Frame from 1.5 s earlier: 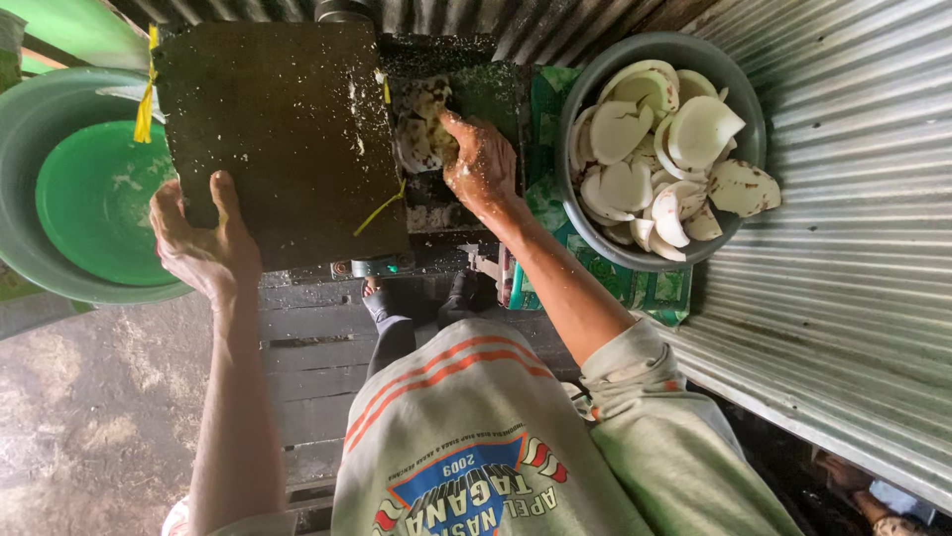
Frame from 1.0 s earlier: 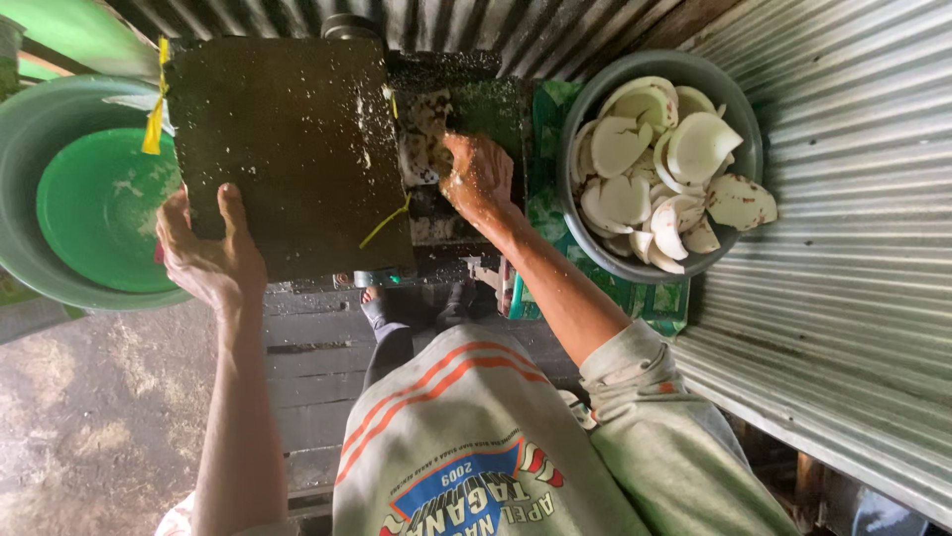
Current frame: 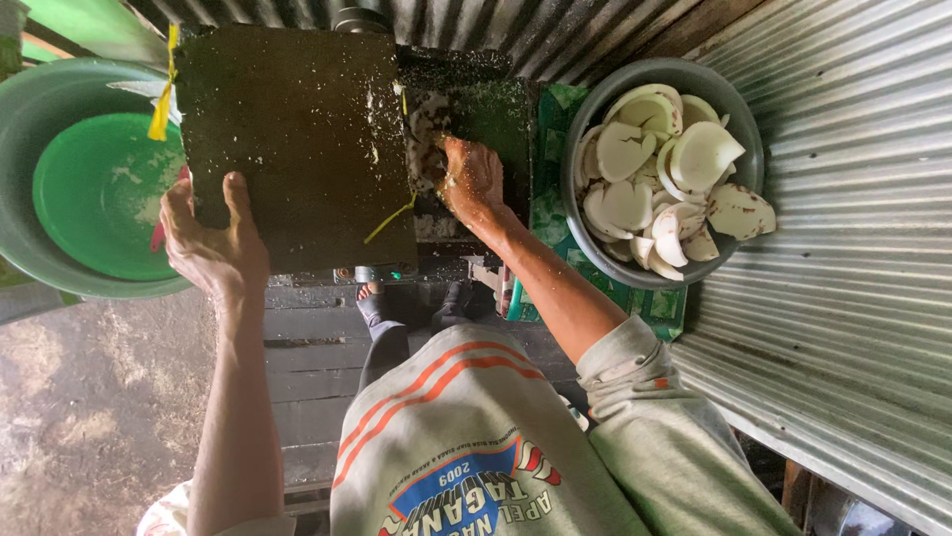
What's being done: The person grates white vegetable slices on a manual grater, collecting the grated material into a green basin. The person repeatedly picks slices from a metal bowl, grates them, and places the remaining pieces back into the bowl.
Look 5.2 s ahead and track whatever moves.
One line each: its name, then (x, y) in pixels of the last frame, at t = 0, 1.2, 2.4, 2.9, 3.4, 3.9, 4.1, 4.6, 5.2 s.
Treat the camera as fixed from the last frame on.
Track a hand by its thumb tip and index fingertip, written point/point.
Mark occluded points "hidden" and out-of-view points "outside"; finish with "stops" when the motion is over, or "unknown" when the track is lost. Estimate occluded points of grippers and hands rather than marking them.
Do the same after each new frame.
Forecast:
right hand: (453, 163)/(451, 162) (460, 162)/(466, 157) (452, 145)/(451, 131) (458, 126)/(444, 132) (449, 149)/(430, 142) (443, 138)/(430, 138) (448, 127)/(420, 128) (447, 126)/(420, 141) (448, 126)/(454, 153)

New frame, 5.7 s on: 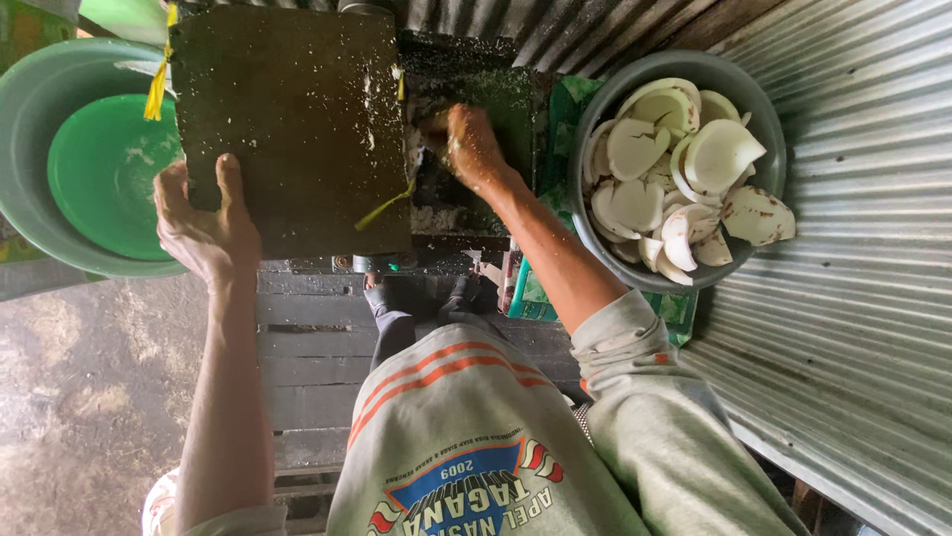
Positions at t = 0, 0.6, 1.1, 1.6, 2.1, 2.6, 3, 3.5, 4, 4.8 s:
rounded white coconut slice: (634, 149) (634, 149) (634, 149) (632, 156) (614, 148) (476, 158) (443, 165) (437, 160) (432, 157) (432, 151)
left hand: (226, 163)/(190, 172) (221, 159)/(184, 171) (198, 168)/(184, 169) (245, 155)/(210, 170) (190, 174)/(176, 163) (213, 157)/(185, 162) (214, 156)/(177, 163) (212, 154)/(174, 160) (219, 153)/(180, 158) (220, 161)/(181, 164)
right hand: (452, 113)/(445, 137) (447, 108)/(458, 135) (429, 117)/(438, 138) (618, 147)/(622, 142) (649, 153)/(654, 125) (488, 172)/(492, 127) (455, 187)/(462, 141) (436, 171)/(454, 147) (455, 189)/(453, 155) (464, 168)/(459, 164)

